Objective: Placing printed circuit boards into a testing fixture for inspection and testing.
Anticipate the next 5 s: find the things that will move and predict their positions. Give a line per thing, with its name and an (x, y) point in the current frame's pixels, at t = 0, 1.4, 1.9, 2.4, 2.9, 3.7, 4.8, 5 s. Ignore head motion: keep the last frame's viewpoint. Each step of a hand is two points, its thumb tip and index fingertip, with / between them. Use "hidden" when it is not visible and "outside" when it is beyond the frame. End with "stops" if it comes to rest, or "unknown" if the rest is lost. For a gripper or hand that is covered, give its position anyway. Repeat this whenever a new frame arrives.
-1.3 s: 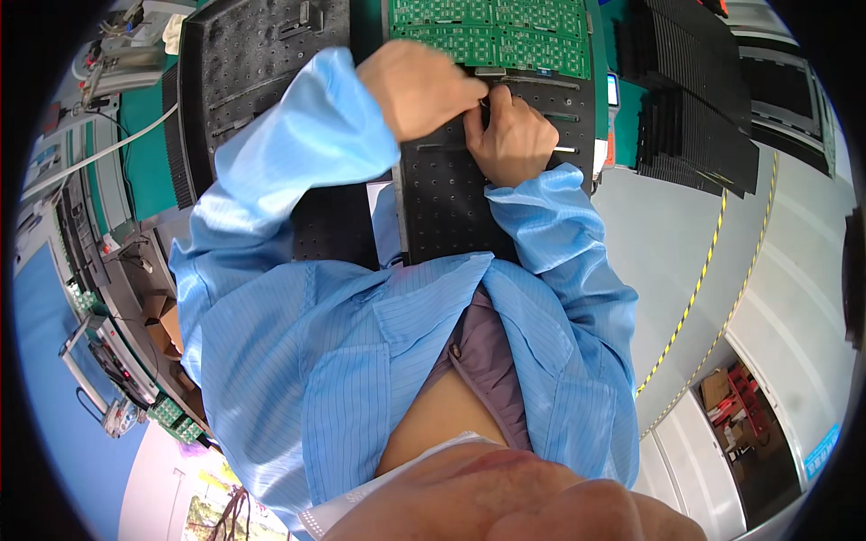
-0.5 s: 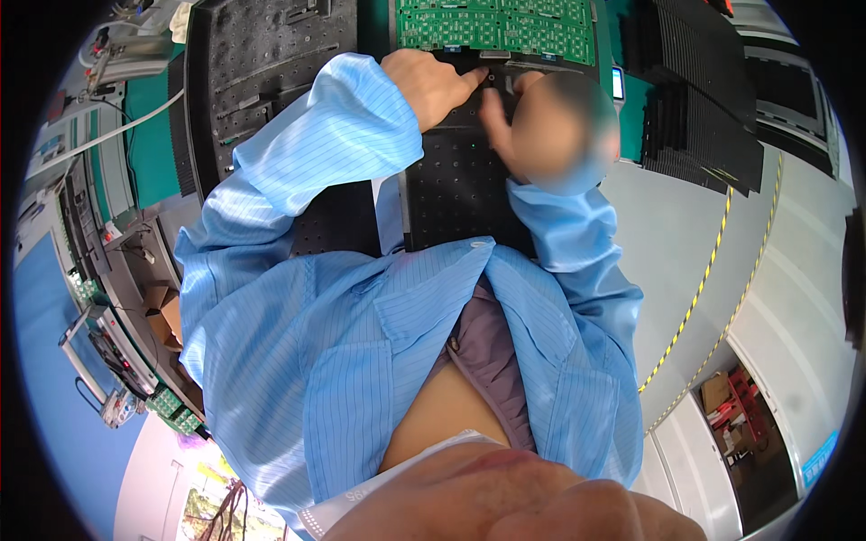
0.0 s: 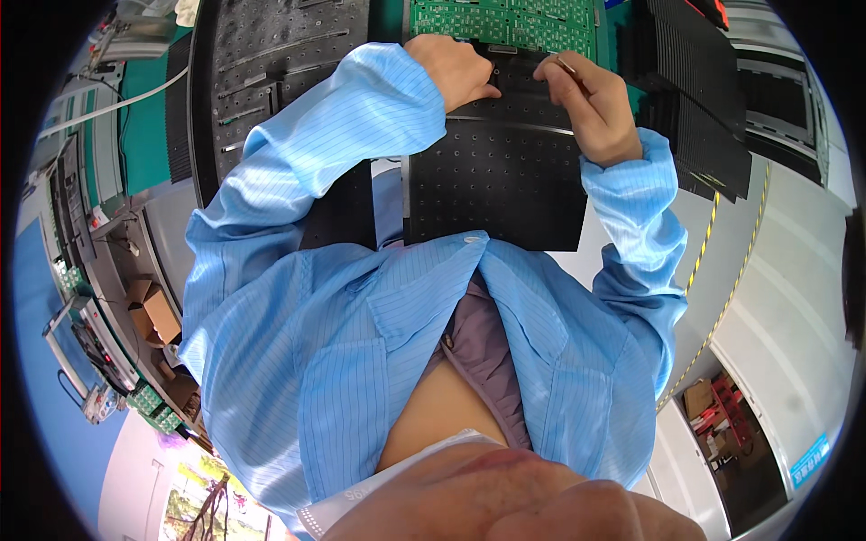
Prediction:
green printed circuit board panel: (505, 9) (505, 9) (505, 9) (505, 9) (505, 9) (505, 9) outside (197, 105)
black slotted fixture stop with metal lip: (499, 62) (490, 60) (492, 61) (493, 59) (503, 41) (491, 61) stops
left hand: (478, 85)/(466, 70) (487, 85)/(476, 64) (484, 84)/(472, 64) (486, 78)/(470, 57) (467, 72)/(456, 58) (379, 73)/(389, 63) (279, 201)/(280, 184) (181, 271)/(178, 258)
right hand: (557, 69)/(545, 81) (510, 40)/(522, 43) (512, 45)/(534, 54) (520, 36)/(542, 49) (529, 27)/(550, 39) (697, 55)/(694, 66) (694, 106)/(679, 80) (489, 127)/(458, 100)

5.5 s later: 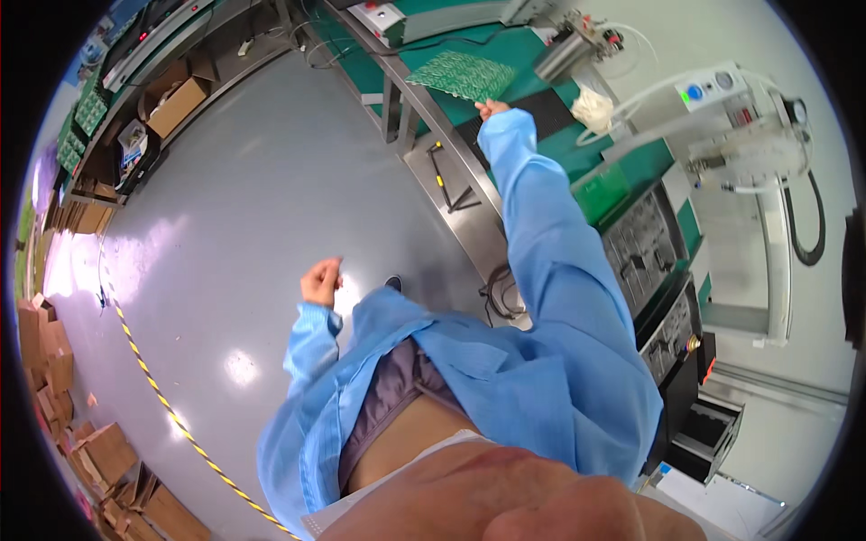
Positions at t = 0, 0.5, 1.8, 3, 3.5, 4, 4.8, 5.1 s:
thin metal hex key: hidden hidden (630, 448) (688, 395) (683, 340) stops
left hand: (334, 266)/(339, 265) (312, 262)/(318, 263) (666, 324)/(668, 324) (663, 329)/(664, 330) stops
right hand: (473, 99)/(471, 100) (470, 113)/(476, 119) (636, 437)/(639, 430) (694, 401)/(688, 397) (694, 342)/(688, 340) (689, 338)/(683, 338) (696, 324)/(691, 323) (691, 332)/(688, 328)

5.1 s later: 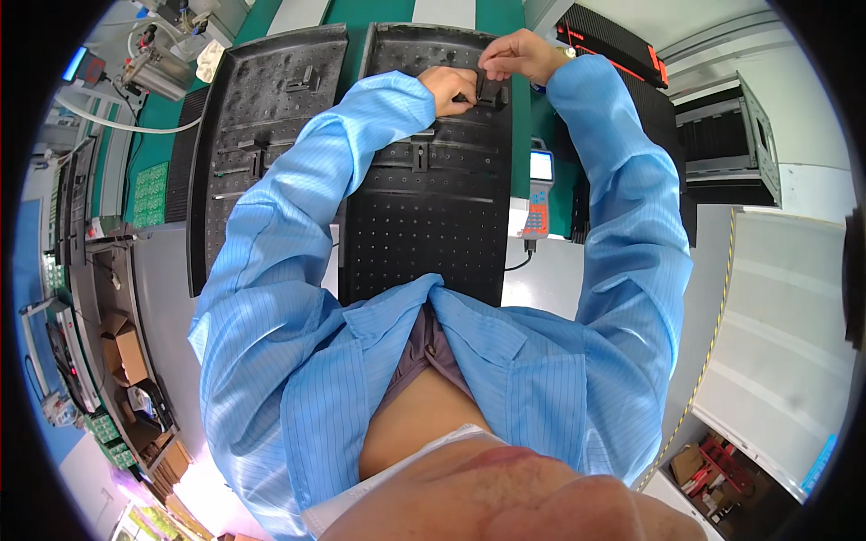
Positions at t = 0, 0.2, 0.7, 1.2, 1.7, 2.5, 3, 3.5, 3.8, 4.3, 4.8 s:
right hand: (484, 63)/(478, 64) (492, 62)/(492, 62) (492, 73)/(481, 80) (472, 62)/(475, 65) (485, 68)/(486, 70) (473, 64)/(481, 73) (477, 52)/(475, 59) (488, 66)/(494, 68) (488, 61)/(491, 69) (483, 71)/(484, 83) (467, 67)/(483, 67)

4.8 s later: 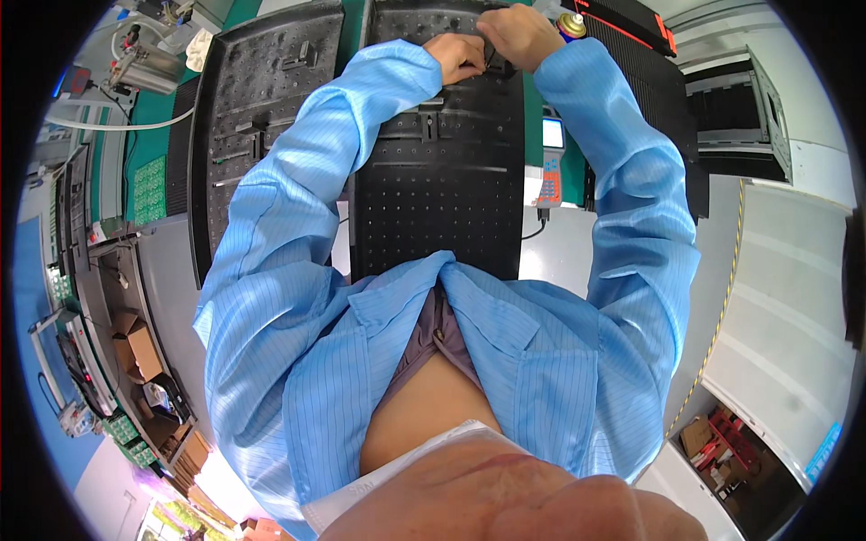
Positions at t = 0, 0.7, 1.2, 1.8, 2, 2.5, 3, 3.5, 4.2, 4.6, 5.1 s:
green printed circuit board panel: (149, 189) (149, 189) (149, 189) (149, 189) (149, 189) (149, 189) (149, 189) (149, 189) (117, 187) (122, 179) (217, 168)
black sliding fixture clamp: (498, 70) (512, 64) (526, 67) (501, 64) (461, 74) hidden hidden hidden hidden hidden hidden
left hand: (469, 68)/(476, 67) (489, 69)/(491, 64) (502, 68)/(500, 64) (462, 58)/(474, 54) (381, 82)/(396, 63) (160, 280)/(159, 275) (120, 220)/(123, 215) (103, 216)/(108, 211) (69, 206)/(77, 200) (83, 265)/(88, 256) (127, 264)/(133, 242)
right hand: (473, 32)/(490, 32) (499, 18)/(518, 32) (520, 18)/(543, 36) (488, 20)/(505, 27) (492, 4)/(493, 4) (505, 25)/(516, 67) (275, 184)/(291, 224) (275, 228)/(283, 259) (242, 223)/(249, 249) (116, 263)/(122, 260) (194, 263)/(209, 280)

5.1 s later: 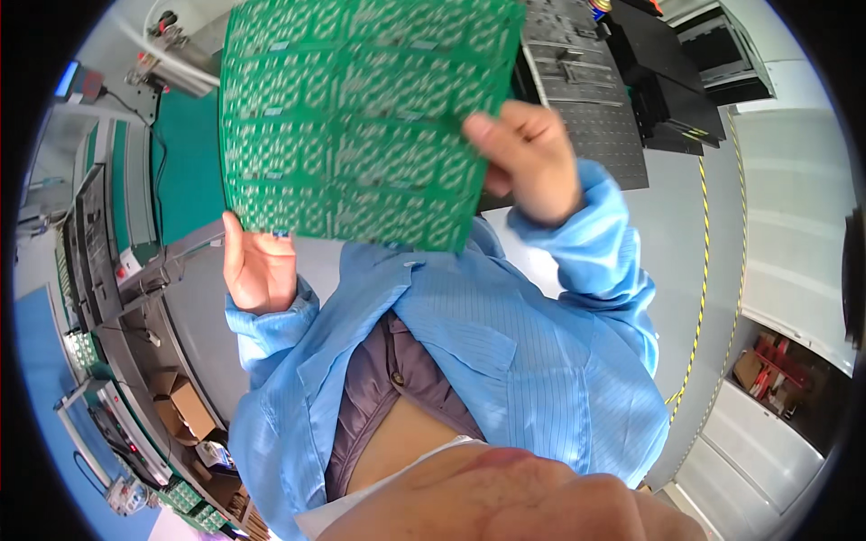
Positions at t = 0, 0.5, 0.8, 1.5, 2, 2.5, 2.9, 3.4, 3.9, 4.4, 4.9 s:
green printed circuit board panel: (352, 111) (541, 74) (544, 32) (535, 18) (528, 20) (533, 21) (537, 19) (542, 20) (543, 22) (561, 16) (561, 16)
left hand: (225, 225)/(244, 187) (468, 105)/(477, 95) (511, 62)/(512, 59) (513, 51)/(495, 21) (509, 56)/(496, 28) (509, 57)/(492, 31) (507, 55)/(493, 30) (509, 56)/(493, 30) (513, 52)/(494, 26) (490, 136)/(493, 126) (472, 256)/(472, 251)
right hand: (469, 139)/(475, 168) (634, 119)/(625, 105) (630, 66)/(618, 54) (605, 38)/(597, 32) (595, 45)/(592, 40) (592, 46)/(589, 42) (595, 43)/(589, 42) (587, 26)/(583, 32) (586, 25)/(580, 30) (605, 27)/(595, 26) outside

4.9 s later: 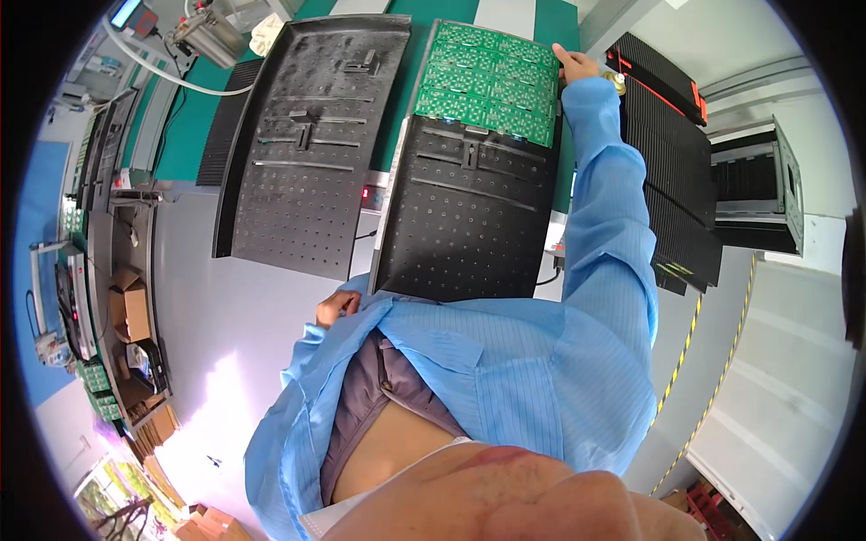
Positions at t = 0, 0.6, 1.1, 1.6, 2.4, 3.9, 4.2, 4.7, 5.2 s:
thin metal hex key: hidden hidden hidden hidden (463, 294) (422, 336) (361, 365) (345, 370) hidden
left hand: (354, 303)/(355, 299) (369, 294)/(372, 287) (398, 270)/(398, 256) (384, 274)/(383, 257) (400, 284)/(395, 254) (370, 299)/(363, 293) (342, 288)/(341, 287) (317, 309)/(320, 305) (317, 345)/(332, 338)
right hand: (556, 47)/(558, 51) (571, 70)/(578, 63) (487, 161)/(483, 121) (495, 186)/(498, 153) (444, 292)/(443, 285) (396, 335)/(405, 338) (340, 361)/(346, 363) (412, 338)/(379, 361) (324, 318)/(316, 345)

